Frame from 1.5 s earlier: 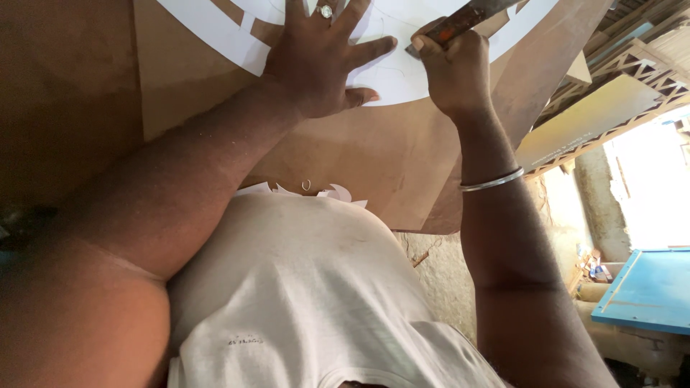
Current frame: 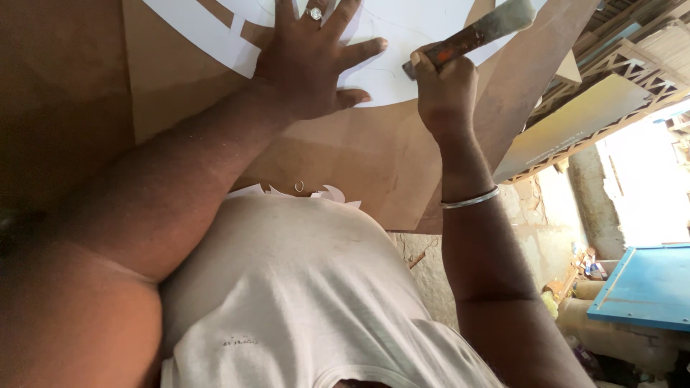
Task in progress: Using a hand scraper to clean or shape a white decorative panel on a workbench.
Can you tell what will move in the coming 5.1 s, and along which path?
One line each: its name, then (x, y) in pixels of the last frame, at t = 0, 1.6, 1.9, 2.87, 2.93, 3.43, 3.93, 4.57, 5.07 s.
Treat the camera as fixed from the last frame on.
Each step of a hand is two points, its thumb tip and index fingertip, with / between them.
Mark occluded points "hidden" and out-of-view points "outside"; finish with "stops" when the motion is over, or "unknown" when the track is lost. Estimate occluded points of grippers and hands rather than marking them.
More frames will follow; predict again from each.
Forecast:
round white decorative cutout panel: (397, 24) (392, 57) (394, 62) stops
flat metal scraper blade with orange mark: (470, 39) (473, 13) (443, 15) (438, 13) (438, 13) (438, 14) (428, 17) (428, 19) (436, 20)
left hand: (363, 101)/(376, 45) (354, 70)/(378, 18) (382, 55)/(363, 26) (380, 48)/(358, 29) (380, 47)/(358, 28) (380, 51)/(362, 23) (380, 50)/(356, 36) unknown
right hand: (417, 56)/(416, 57) (410, 31)/(411, 26) (407, 13)/(427, 32) (401, 14)/(415, 33) (400, 14)/(415, 36) (399, 17)/(414, 35) (405, 12)/(416, 28) (407, 24)/(418, 33) (412, 27)/(418, 36)

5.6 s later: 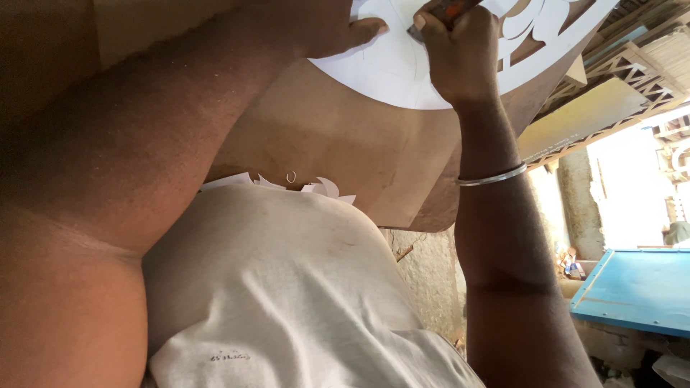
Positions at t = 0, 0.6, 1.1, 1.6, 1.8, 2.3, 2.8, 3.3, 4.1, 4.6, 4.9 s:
round white decorative cutout panel: (399, 50) (401, 45) (404, 40) (408, 35) (408, 34) (408, 33) (409, 31) (433, 2) outside (526, 28) (497, 86)
flat metal scraper blade with orange mark: (455, 8) (469, 13) (478, 20) (488, 27) (490, 28) (488, 38) (485, 46) (480, 49) (404, 164) (369, 200) (362, 198)
right hand: (422, 17)/(425, 26) (428, 29)/(428, 36) (427, 37)/(428, 53) (430, 47)/(427, 54) (428, 51)/(427, 58) (427, 57)/(424, 65) (426, 65)/(422, 70) (425, 70)/(422, 82) (416, 130)/(425, 106) (354, 161)/(353, 137) (336, 156)/(333, 135)

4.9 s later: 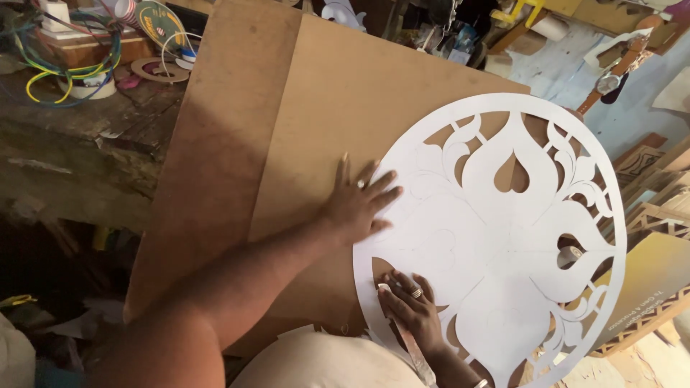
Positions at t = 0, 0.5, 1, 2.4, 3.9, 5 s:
round white decorative cutout panel: (500, 242) (497, 253) (496, 245) (490, 259) (503, 253) (498, 271)
flat metal scraper blade with orange mark: (410, 341) (406, 344) (411, 344) (407, 352) (471, 267) (466, 240)
left hand: (388, 225)/(400, 191) (390, 244)/(396, 209) (390, 243)/(397, 214) (373, 254)/(378, 219) (385, 285)/(396, 235) (386, 285)/(400, 233)
right hand: (386, 304)/(381, 287) (383, 310)/(380, 289) (386, 309)/(383, 289) (382, 318)/(380, 298) (437, 254)/(433, 257) (432, 232)/(422, 240)

